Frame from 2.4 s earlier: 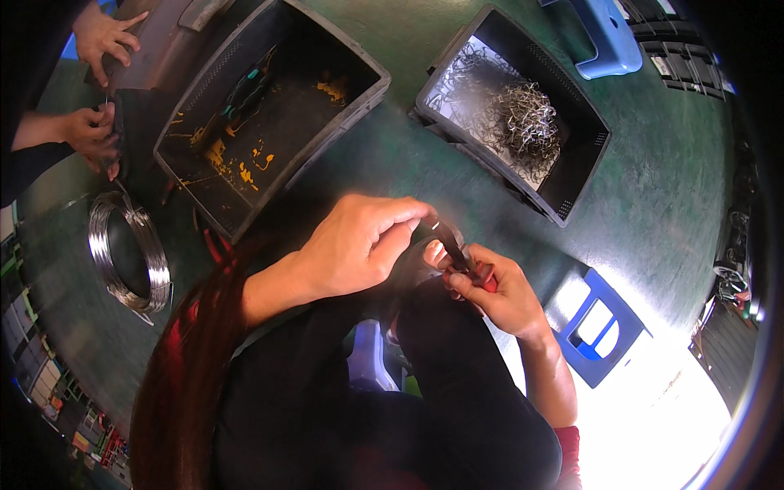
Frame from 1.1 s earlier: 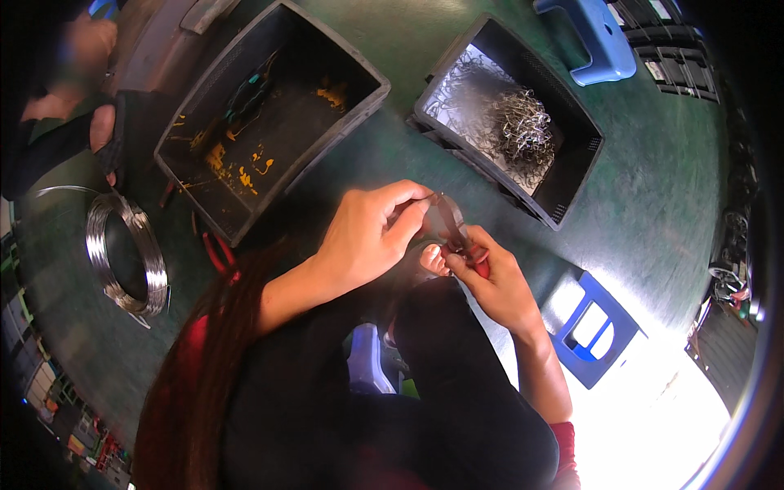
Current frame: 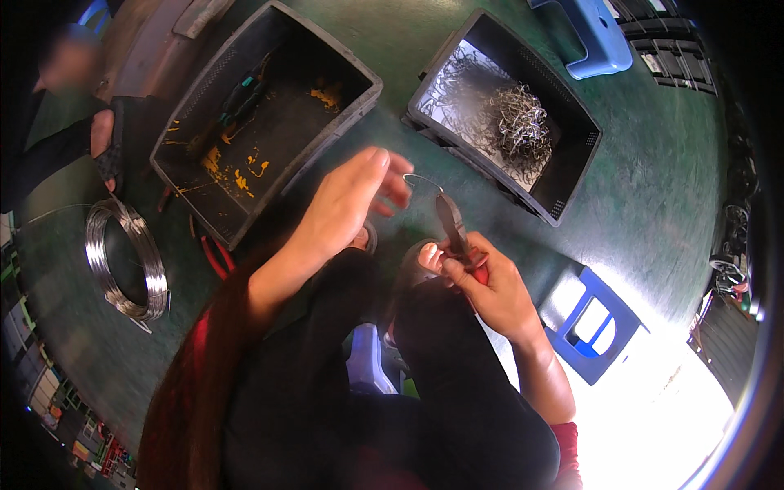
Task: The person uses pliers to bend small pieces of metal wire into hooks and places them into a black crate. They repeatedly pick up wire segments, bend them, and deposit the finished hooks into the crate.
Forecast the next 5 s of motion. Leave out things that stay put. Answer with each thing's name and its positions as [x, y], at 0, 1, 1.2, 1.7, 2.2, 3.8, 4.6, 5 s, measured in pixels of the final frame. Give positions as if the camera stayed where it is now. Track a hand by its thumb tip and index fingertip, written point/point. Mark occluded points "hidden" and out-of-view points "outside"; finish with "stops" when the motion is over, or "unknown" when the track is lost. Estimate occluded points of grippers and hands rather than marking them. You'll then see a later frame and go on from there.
small metal wire hook: [423, 178] [425, 183] [422, 178] [423, 187] [428, 189] [412, 205] [426, 203] [423, 213]
left hand: [388, 158]/[409, 180] [412, 189]/[399, 215] [402, 184]/[393, 213] [409, 191]/[395, 220] [421, 192]/[402, 231] [399, 171]/[398, 191] [407, 205]/[415, 208] [404, 213]/[414, 196]
right hand: [446, 263]/[443, 250] [450, 266]/[451, 252] [447, 266]/[446, 252] [450, 266]/[450, 249] [455, 264]/[454, 244] [478, 264]/[476, 237] [456, 277]/[454, 254] [450, 283]/[451, 256]

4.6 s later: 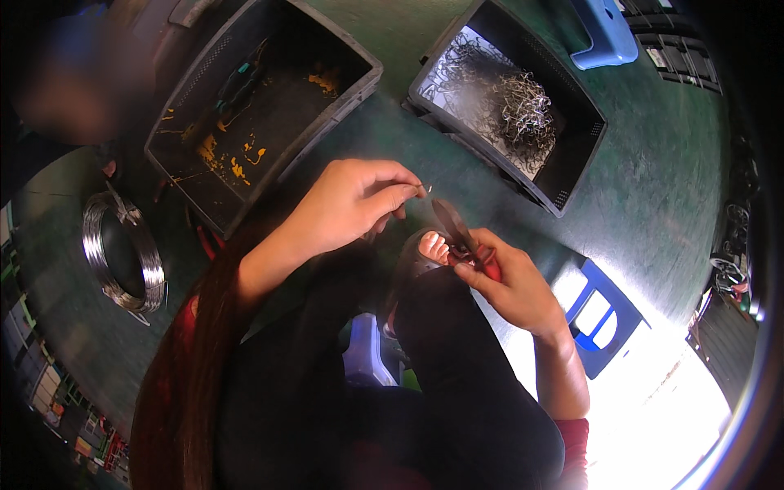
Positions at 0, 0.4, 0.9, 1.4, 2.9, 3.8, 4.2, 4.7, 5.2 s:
red-handled pliers: [463, 243] [461, 245] [467, 245] [471, 246] [452, 261] [466, 249] [467, 246] [469, 240] [469, 235]
small metal wire hook: [428, 190] [424, 200] [421, 212] hidden [430, 189] [432, 204] stops
left hand: [408, 192]/[416, 195] [404, 199]/[414, 181] [398, 215]/[412, 189] [403, 204]/[419, 175] [421, 179]/[449, 164] [413, 207]/[431, 211] [415, 204]/[433, 207] [417, 213]/[437, 209] [423, 214]/[440, 216]
right hand: [458, 267]/[456, 242] [452, 273]/[453, 245] [460, 269]/[466, 240] [470, 266]/[475, 239] [442, 287]/[431, 277] [455, 279]/[452, 251] [454, 267]/[454, 256] [457, 255]/[457, 238] [462, 248]/[461, 227]

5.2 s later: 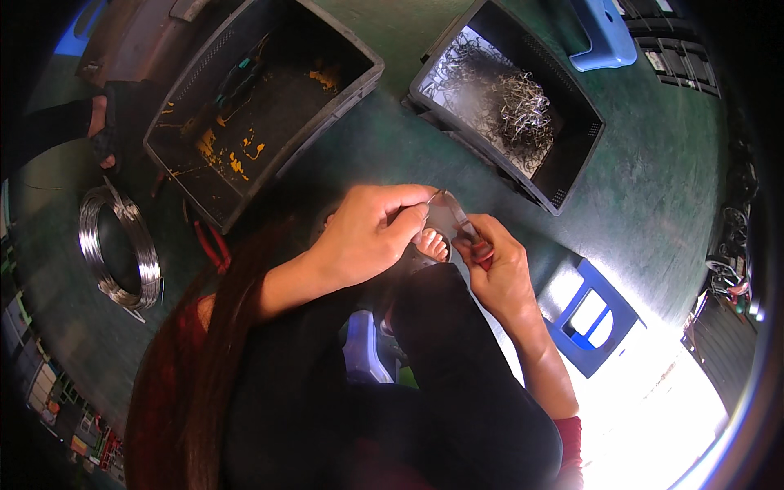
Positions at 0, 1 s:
small metal wire hook: [435, 196] [471, 105]
left hand: [424, 209]/[440, 212] [469, 130]/[468, 116]

